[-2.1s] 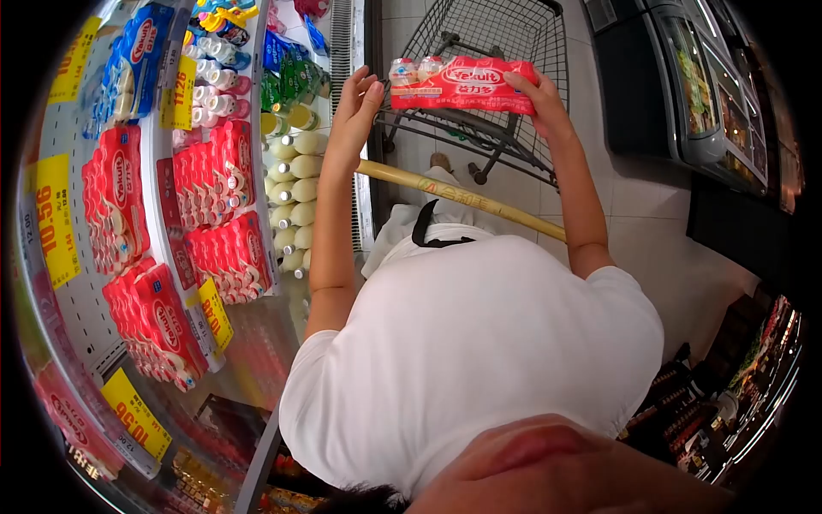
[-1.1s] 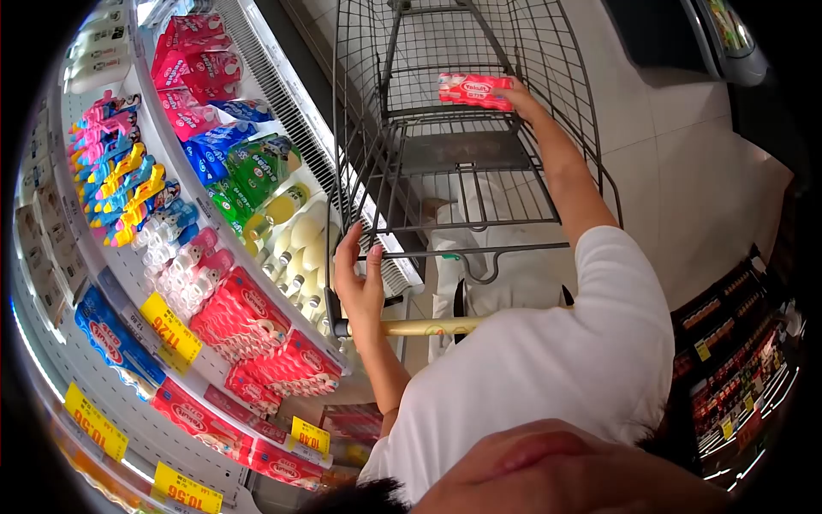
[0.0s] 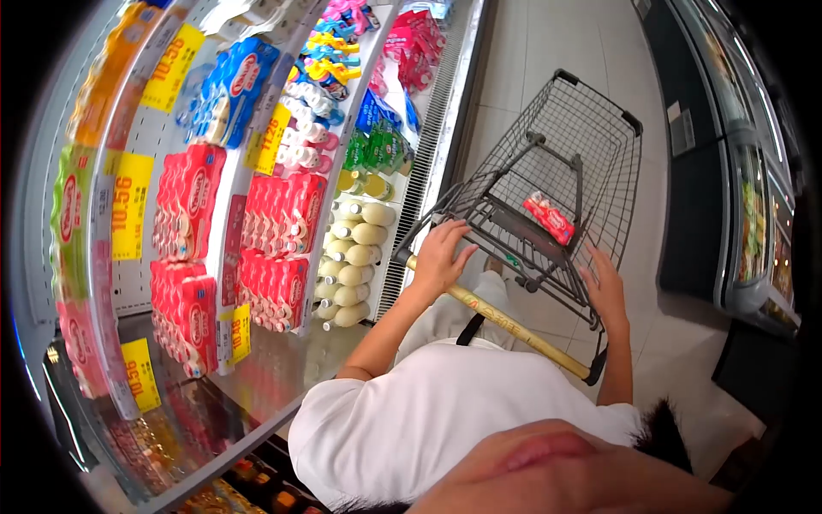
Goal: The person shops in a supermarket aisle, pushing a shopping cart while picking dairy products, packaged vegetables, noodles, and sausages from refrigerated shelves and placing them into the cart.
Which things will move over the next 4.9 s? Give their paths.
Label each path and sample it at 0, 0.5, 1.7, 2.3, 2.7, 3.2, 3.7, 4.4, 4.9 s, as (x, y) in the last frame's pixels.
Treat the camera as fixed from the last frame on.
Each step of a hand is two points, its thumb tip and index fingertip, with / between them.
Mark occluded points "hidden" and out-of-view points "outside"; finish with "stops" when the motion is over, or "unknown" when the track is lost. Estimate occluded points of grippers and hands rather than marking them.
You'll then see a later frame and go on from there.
wire shopping cart with yellow handle: (546, 212) (543, 220) (566, 89) (552, 53) (548, 28) stops
left hand: (472, 247)/(467, 228) (461, 253)/(450, 263) (519, 85)/(510, 97) (512, 55)/(506, 54) outside outside/(239, 14) outside outside outside
right hand: (585, 268)/(591, 247) (546, 320)/(547, 330) (611, 131)/(612, 144) (592, 81)/(596, 84) outside outside outside outside outside

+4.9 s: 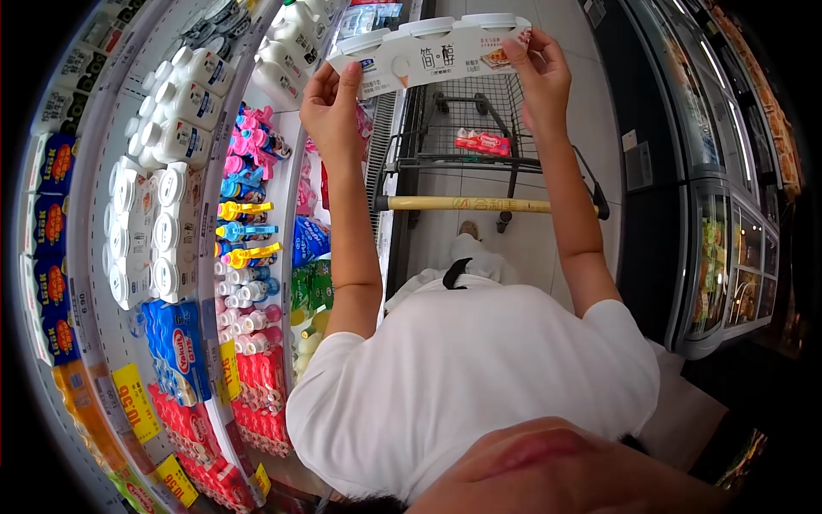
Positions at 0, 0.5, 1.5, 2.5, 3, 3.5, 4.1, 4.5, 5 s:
wire shopping cart with yellow handle: (482, 128) (482, 128) (482, 128) (474, 106) (473, 65) (474, 25) (483, 12) (489, 8) outside
white three-cup yogurt pack: (430, 55) (471, 64) (480, 152) (487, 94) stops
left hand: (352, 64)/(341, 58) (432, 48)/(424, 47) (463, 141)/(452, 134) (443, 169)/(432, 173) (450, 98)/(435, 108) (454, 37)/(441, 46) (453, 9)/(442, 17) (454, 0)/(443, 6) outside
right hand: (507, 44)/(519, 26) (523, 53)/(535, 48) (500, 145)/(503, 137) (523, 188)/(525, 186) (523, 101)/(529, 110) (518, 42)/(524, 51) (511, 15)/(516, 25) outside outside

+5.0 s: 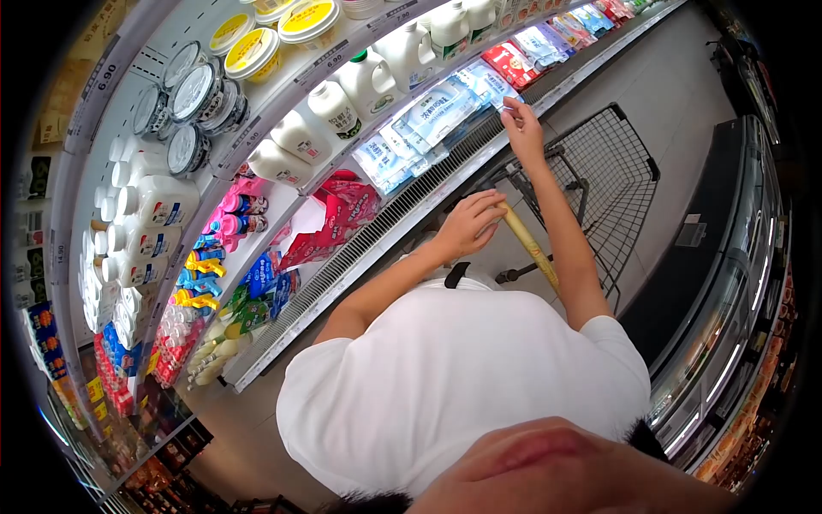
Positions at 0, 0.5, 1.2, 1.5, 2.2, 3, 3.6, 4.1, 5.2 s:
white milk jug with green label: (450, 31) (450, 31) (456, 41) (495, 40) (519, 93) (477, 78) (630, 178) (654, 228) (583, 160)
left hand: (494, 225)/(503, 214) (437, 166)/(445, 154) (440, 159)/(448, 147) (465, 115)/(442, 87) (492, 98)/(496, 86) (447, 77)/(456, 70) (636, 163)/(636, 159) (670, 226)/(665, 220) (556, 169)/(557, 153)
right hand: (504, 113)/(504, 101) (470, 20)/outside (471, 31)/(466, 21) (502, 16)/(498, 3) (533, 17)/outside (490, 36)/(500, 8) (683, 169)/(688, 156) (704, 235)/(706, 225) (581, 153)/(581, 156)

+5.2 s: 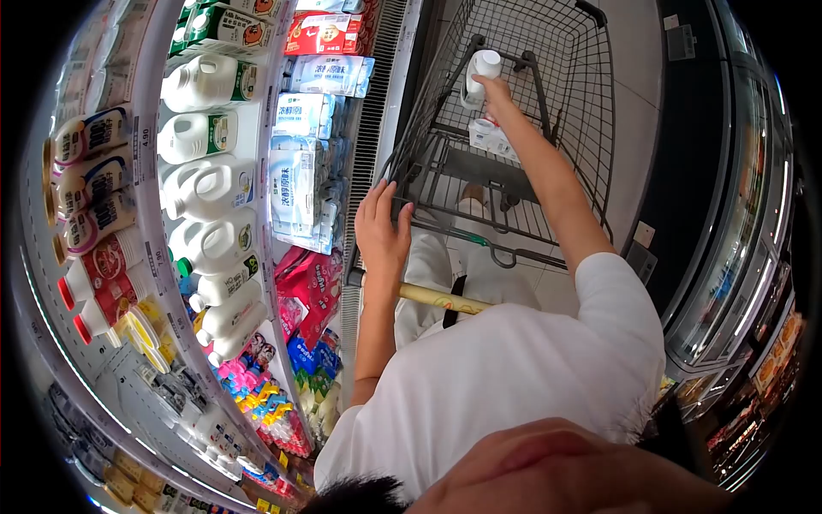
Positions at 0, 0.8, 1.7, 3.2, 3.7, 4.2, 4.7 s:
wire shopping cart with yellow handle: (507, 141) (508, 118) (539, 93) outside outside hidden hidden
white milk jug with green label: (482, 80) outside stops
left hand: (406, 206)/(394, 186) (410, 212)/(395, 194) (440, 155)/(429, 144) outside outside unknown
right hand: (470, 76)/(477, 74) (459, 142)/(460, 131) (587, 238)/(588, 254) outside unknown

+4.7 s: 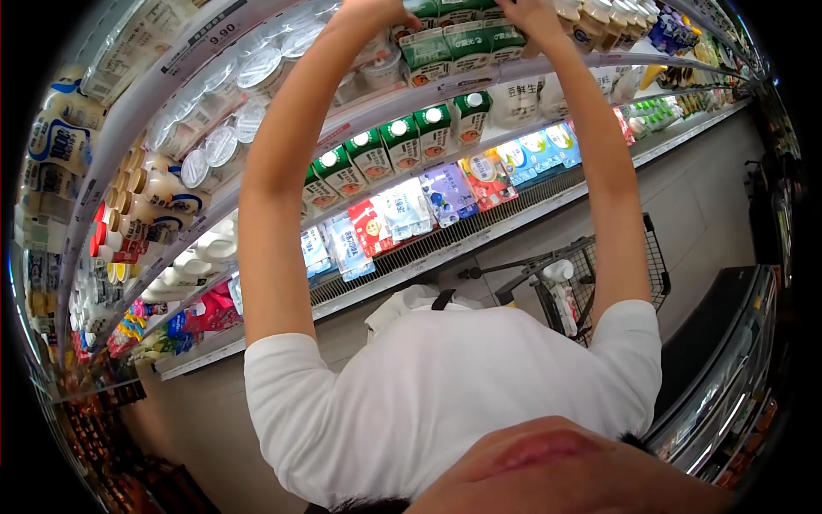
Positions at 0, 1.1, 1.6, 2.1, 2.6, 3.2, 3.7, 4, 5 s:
green three-carton milk beverage pack: (456, 10) outside (498, 5) (525, 45) (589, 183) (659, 313) (666, 346) (636, 319) (586, 298)
left hand: (418, 23)/outside (437, 11)/outside (429, 24)/outside (457, 49)/(462, 4) (553, 147)/(555, 112) (650, 283)/(663, 246) (663, 324)/(676, 292) (627, 300)/(629, 276) (591, 291)/(596, 274)
right hand: outside (550, 7)/outside (552, 33)/(592, 7) (590, 64)/(601, 38) (653, 214)/(622, 202) (677, 348)/(668, 325) (663, 368)/(672, 354) (630, 331)/(650, 330) (585, 312)/(601, 313)

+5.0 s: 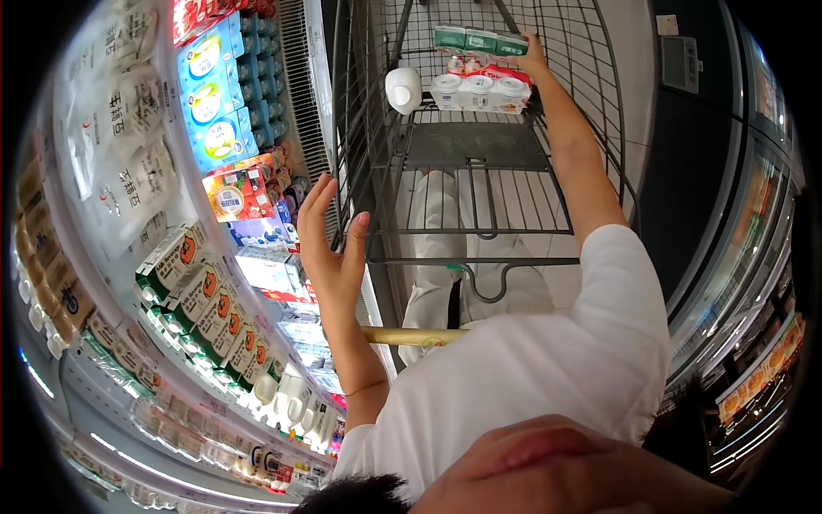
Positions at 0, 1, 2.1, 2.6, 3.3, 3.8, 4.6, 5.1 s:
wire shopping cart with yellow handle: (482, 135) (479, 163) hidden hidden hidden hidden hidden hidden
left hand: (365, 212)/(334, 183) (387, 310)/(378, 319) unknown
right hand: (502, 57)/(520, 30) (553, 318)/(560, 317) unknown

